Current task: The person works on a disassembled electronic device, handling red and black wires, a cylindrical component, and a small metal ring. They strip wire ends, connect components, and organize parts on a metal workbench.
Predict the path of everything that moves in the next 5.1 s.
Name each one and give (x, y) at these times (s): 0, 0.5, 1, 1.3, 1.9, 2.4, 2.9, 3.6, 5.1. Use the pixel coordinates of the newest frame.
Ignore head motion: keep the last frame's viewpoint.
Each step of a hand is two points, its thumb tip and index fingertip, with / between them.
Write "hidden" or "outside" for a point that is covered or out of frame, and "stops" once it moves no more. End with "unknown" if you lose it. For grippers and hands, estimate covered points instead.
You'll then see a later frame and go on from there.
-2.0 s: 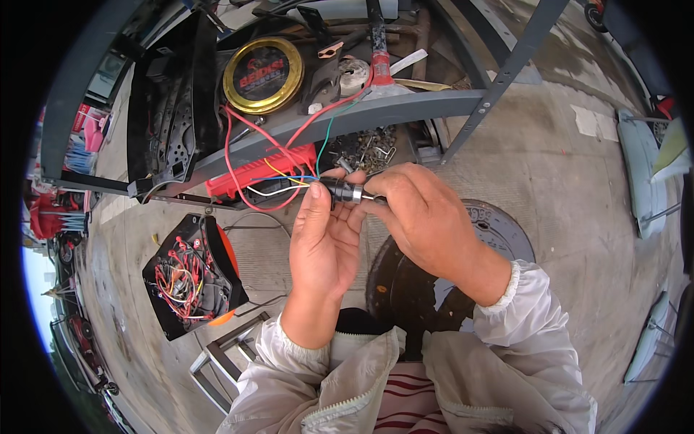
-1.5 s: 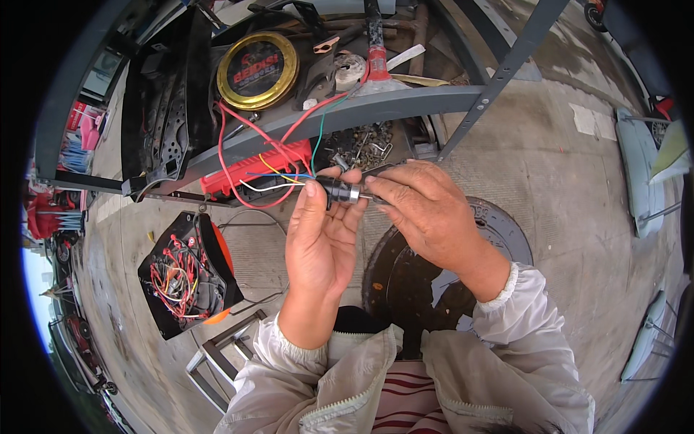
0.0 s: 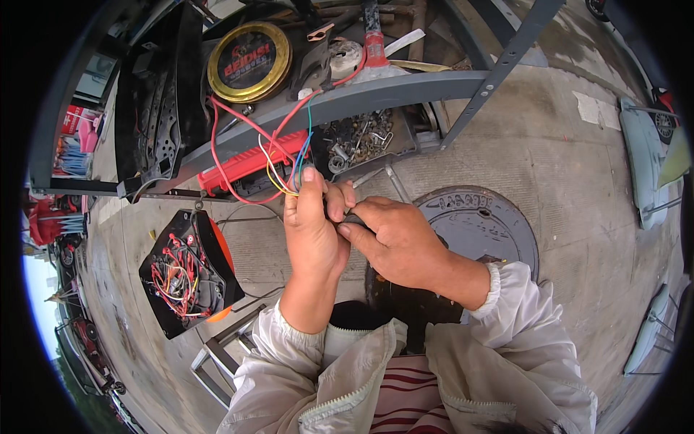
ignition switch with colored wires: (326, 208) (328, 219) (342, 214) (340, 217) (344, 219) (347, 216) (357, 214) (347, 209) (357, 213)
black-headed keys on ring: (356, 221) (366, 244) (365, 216) (358, 218) (365, 219) (371, 216) (385, 220) (401, 188) (381, 211)
left hand: (307, 168)/(322, 195) (293, 186)/(325, 198) (331, 182)/(342, 203) (329, 191)/(334, 206) (331, 192)/(338, 208) (337, 190)/(346, 206) (347, 189)/(354, 207) (342, 186)/(349, 204) (339, 185)/(351, 205)
right hand: (347, 231)/(354, 220) (359, 213)/(351, 244) (366, 223)/(376, 212) (361, 223)/(375, 224) (367, 236)/(375, 230) (365, 220)/(378, 226) (381, 217)/(387, 232) (407, 192)/(396, 186) (378, 211)/(381, 228)

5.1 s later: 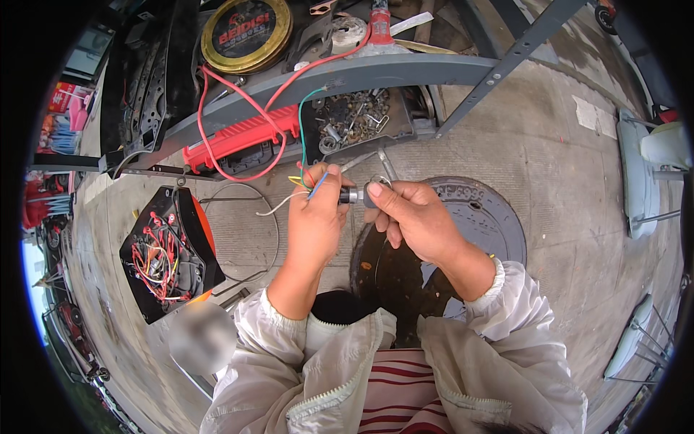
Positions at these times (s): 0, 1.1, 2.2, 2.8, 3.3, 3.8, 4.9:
ignition switch with colored wires: (348, 195) (354, 209) (389, 198) (404, 71) hidden hidden hidden
black-headed keys on ring: (373, 194) (377, 209) (414, 193) (450, 61) hidden hidden hidden
black plastic housing cover: (146, 85) (146, 85) (146, 85) (146, 85) (146, 85) (140, 95) (147, 35)
left hand: (330, 165)/(341, 186) (339, 179)/(341, 201) (392, 181)/(376, 189) (361, 118)/(344, 73) (200, 142)/(189, 138) (168, 161)/(166, 156) (142, 120)/(141, 87)
right hand: (371, 194)/(372, 213) (379, 189)/(371, 226) (421, 178)/(400, 211) (462, 49)/(443, 67) (264, 44)/(270, 63) (184, 86)/(206, 87) outside

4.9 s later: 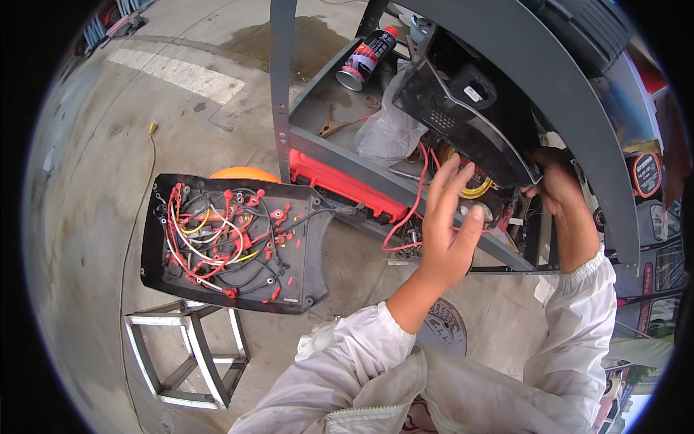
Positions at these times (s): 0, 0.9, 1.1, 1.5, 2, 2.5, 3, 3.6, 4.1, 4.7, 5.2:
red cable with copper clamp: (403, 222) (465, 192) (491, 221) (594, 245) (556, 283) (517, 317) (545, 336) (555, 371) (561, 383) (557, 380) (544, 386)
red cable with black-handled clamp: (463, 226) (463, 226) (463, 226) (463, 226) (463, 226) (463, 226) (463, 226) (472, 212) (565, 242) (367, 357) outside
black plastic housing cover: (466, 109) (442, 114) stops
clear plastic bag: (390, 130) (390, 130) (390, 130) (390, 130) (407, 111) (444, 99) (501, 142) stops
left hand: (472, 209)/(466, 169) (450, 209)/(451, 218) (441, 195)/(442, 194) (432, 168)/(429, 154) (450, 152)/(437, 108) (459, 141)/(457, 132) (457, 187)/(444, 178) (459, 223)/(446, 228) (565, 241)/(544, 250) (349, 329)/(336, 357) unknown
right hand: (530, 150)/(519, 160) (440, 187)/(451, 197) (472, 164)/(466, 173) (568, 210)/(554, 212) (537, 283)/(530, 283) (499, 303)/(494, 300) (528, 327)/(523, 320) (546, 362)/(543, 353) (551, 371)/(549, 362) (550, 363)/(548, 353) (547, 355)/(547, 346)

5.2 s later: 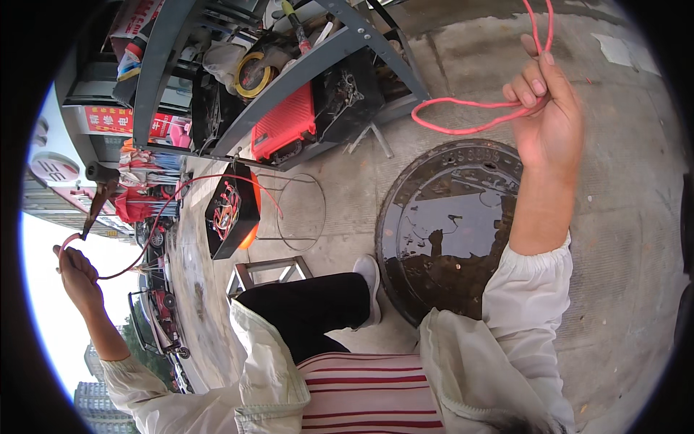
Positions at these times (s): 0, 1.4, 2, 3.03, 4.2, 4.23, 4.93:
red cable with copper clamp: (531, 103) (645, 138) (584, 164) (538, 222) hidden hidden hidden
red cable with black-handled clamp: (141, 255) (504, 276) (553, 157) (521, 154) hidden hidden hidden
left hand: (61, 245)/(76, 264) (591, 105)/(485, 180) (390, 203)/(365, 210) (315, 161)/(330, 149) unknown

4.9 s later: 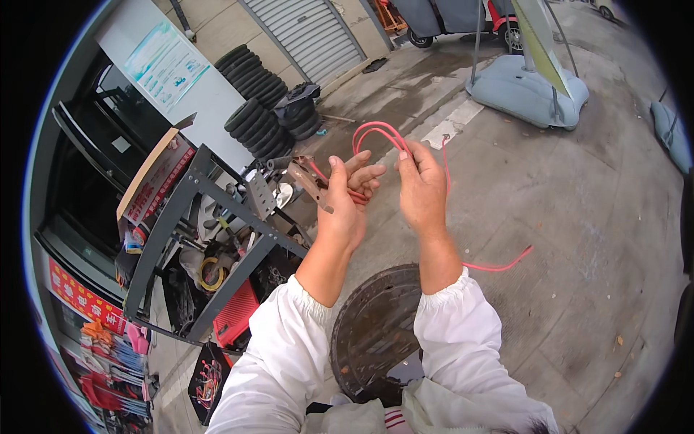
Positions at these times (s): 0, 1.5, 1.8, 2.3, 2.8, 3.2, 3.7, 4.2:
red cable with copper clamp: (382, 132) (346, 256) (346, 261) (294, 239) (320, 242) (331, 255) (334, 240) (338, 256)
red cable with black-handled clamp: (377, 125) (341, 257) (340, 263) (296, 229) (326, 231) (341, 251) stops
left hand: (331, 159)/(369, 158) (228, 245)/(244, 269) (234, 260)/(249, 281) (227, 226)/(253, 254) (228, 211)/(241, 246) (279, 208)/(287, 228) (295, 220)/(303, 236) (298, 240)/(303, 254)
right hand: (401, 155)/(394, 146) (450, 156)/(430, 166) (430, 154)/(403, 161) (372, 182)/(376, 175) (332, 221)/(317, 230) (331, 224)/(327, 209) (346, 200)/(346, 196) (456, 161)/(442, 170)

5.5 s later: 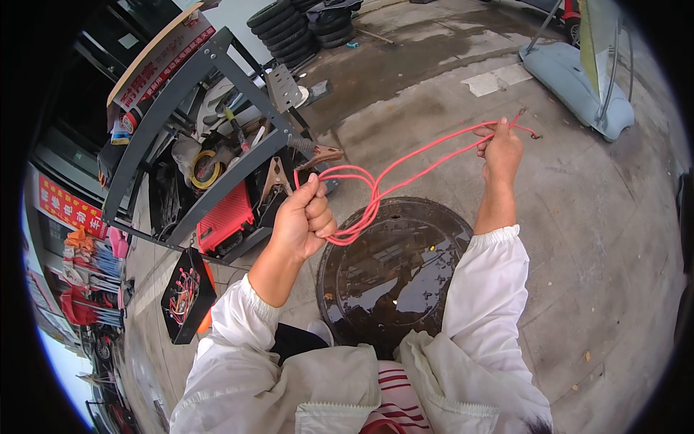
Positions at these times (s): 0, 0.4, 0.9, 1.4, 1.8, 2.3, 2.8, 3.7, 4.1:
red cable with copper clamp: (371, 204) (358, 210) (371, 232) (360, 264) (355, 258) (334, 222) (318, 196) (333, 199) (320, 201)
red cable with black-handled clamp: (375, 193) (361, 200) (384, 233) (374, 263) (371, 253) (336, 210) (329, 185) (340, 181) (328, 186)
left hand: (308, 173)/(316, 193) (304, 193)/(313, 213) (353, 265)/(359, 251) (331, 250)/(337, 238) (338, 238)/(336, 237) (319, 208)/(324, 217) (310, 201)/(312, 205) (326, 214)/(328, 212) (311, 210)/(317, 216)
right hand: (504, 119)/(485, 123) (488, 108)/(466, 105) (393, 182)/(388, 174) (354, 235)/(348, 229) (350, 220)/(346, 207) (345, 196)/(343, 198) (313, 209)/(313, 199) (341, 193)/(337, 205) (332, 203)/(329, 217)

